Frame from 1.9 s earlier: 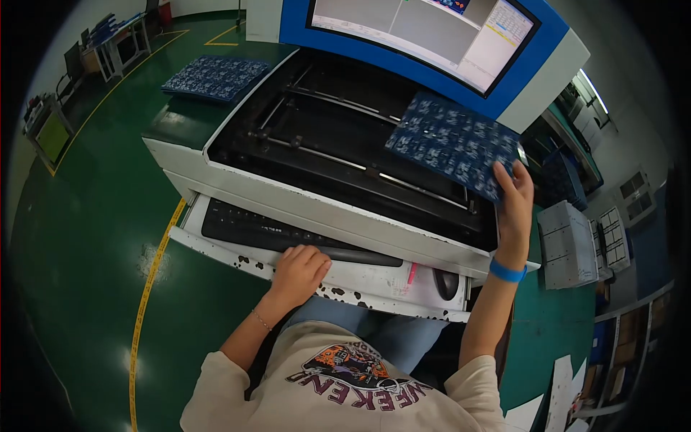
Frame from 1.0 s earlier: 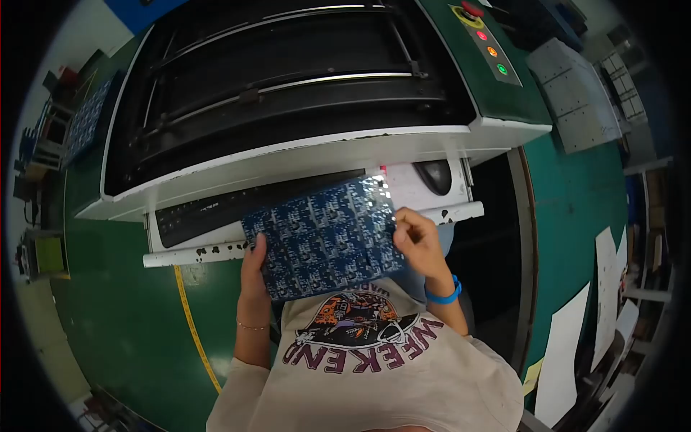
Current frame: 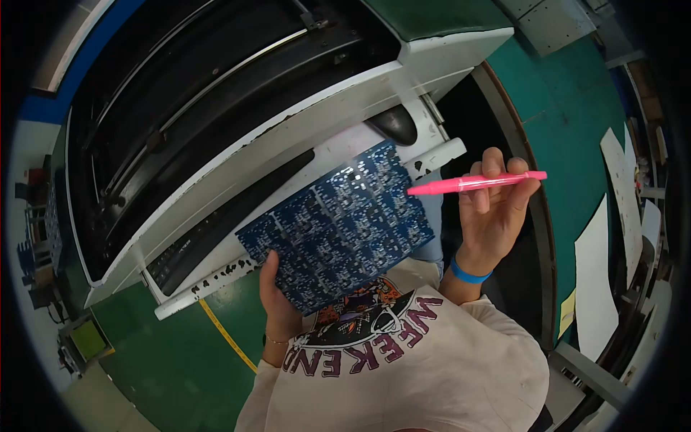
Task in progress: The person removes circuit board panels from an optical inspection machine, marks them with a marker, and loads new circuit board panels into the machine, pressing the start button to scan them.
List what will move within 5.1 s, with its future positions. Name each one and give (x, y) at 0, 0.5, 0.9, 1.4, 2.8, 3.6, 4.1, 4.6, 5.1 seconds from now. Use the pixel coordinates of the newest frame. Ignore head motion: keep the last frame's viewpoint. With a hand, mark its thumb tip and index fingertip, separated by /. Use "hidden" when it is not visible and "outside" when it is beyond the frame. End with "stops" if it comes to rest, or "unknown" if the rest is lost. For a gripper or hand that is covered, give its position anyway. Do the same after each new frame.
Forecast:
blue circuit board panel: (338, 227) (345, 242) (346, 247) (348, 248) (313, 242) (309, 245) (314, 239) stops
pink marker: (477, 183) (424, 224) (423, 246) (425, 241) (441, 180) (330, 150) stops
left hand: (266, 254)/(287, 231) (290, 265)/(307, 239) (296, 276)/(319, 244) (306, 283)/(322, 252) (234, 272)/(251, 240) (222, 271)/(245, 243) (230, 263)/(259, 234) stops
right hand: (541, 182)/(510, 160) (461, 226)/(439, 207) (370, 236)/(389, 223) (385, 209)/(408, 214) (408, 158)/(395, 159) (371, 132)/(339, 149) (366, 136)/(356, 160) (368, 140)/(359, 160) (367, 141)/(365, 166)

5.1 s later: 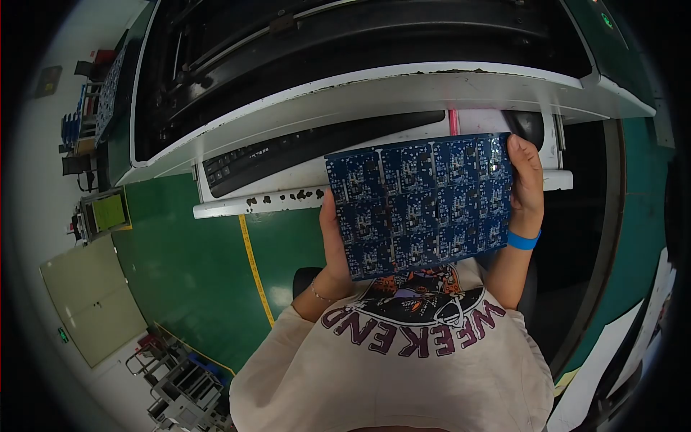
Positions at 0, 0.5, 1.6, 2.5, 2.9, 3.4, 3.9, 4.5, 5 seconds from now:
blue circuit board panel: (421, 206) (428, 201) (435, 176) (434, 178) (434, 178) (434, 178) (434, 178) (436, 176) (423, 179)
left hand: (317, 192)/(360, 170) (320, 179)/(381, 170) (330, 148)/(380, 136) (328, 152)/(376, 138) (328, 151)/(375, 137) (328, 150)/(378, 137) (329, 148)/(380, 135) (330, 148)/(378, 137) (319, 159)/(364, 139)
right hand: (506, 134)/(494, 156) (519, 136)/(496, 146) (518, 119)/(488, 113) (515, 122)/(489, 119) (515, 122)/(489, 119) (515, 121)/(489, 118) (515, 122)/(487, 117) stops

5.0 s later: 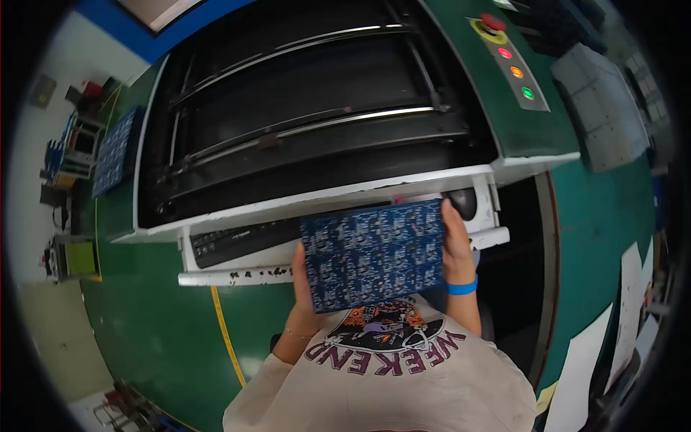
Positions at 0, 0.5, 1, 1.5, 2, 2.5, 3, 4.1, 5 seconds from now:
blue circuit board panel: (374, 256) (358, 238) (214, 240) (96, 152) (114, 155) stops
blue circuit board panel: hidden (632, 315) (632, 315) (632, 315) (632, 315) (632, 315) (632, 314) (332, 339) (261, 96)
left hand: (294, 246)/(327, 231) (353, 296)/(336, 252) (170, 302)/(171, 260) (75, 179)/(87, 178) (84, 196)/(99, 202) (406, 273)/(393, 272) (408, 255)/(397, 266) (347, 296)/(339, 241) (337, 250)/(331, 252)
right hand: (445, 200)/(419, 202) (434, 199)/(415, 200) (446, 205)/(423, 208) (447, 207)/(427, 210) (426, 243)/(404, 237) (636, 225)/(639, 213) (617, 286)/(630, 293) (551, 226)/(511, 144) (312, 60)/(331, 63)

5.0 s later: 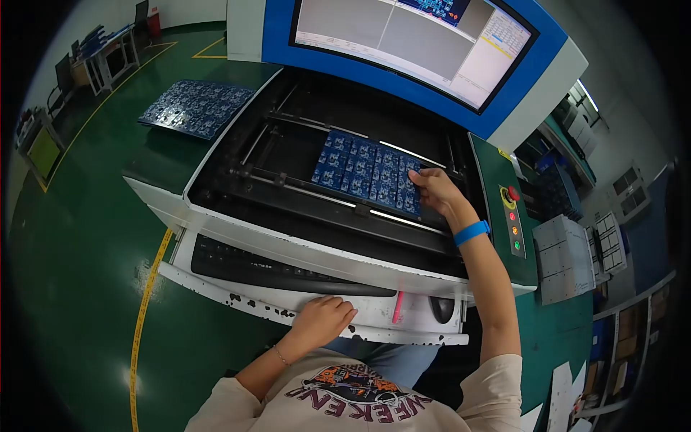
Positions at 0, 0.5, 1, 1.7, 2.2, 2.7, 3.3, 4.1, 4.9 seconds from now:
blue circuit board panel: (368, 173) (312, 158) (304, 152) (304, 152) (304, 152) (304, 152) hidden hidden hidden
right hand: (406, 169)/(409, 176) (353, 153)/(362, 161) (429, 181)/(439, 173) (530, 250)/(532, 242) (550, 375)/(568, 351) (541, 407)/(552, 392) (399, 307)/(400, 316) (393, 309)/(397, 319) (393, 309)/(397, 318)

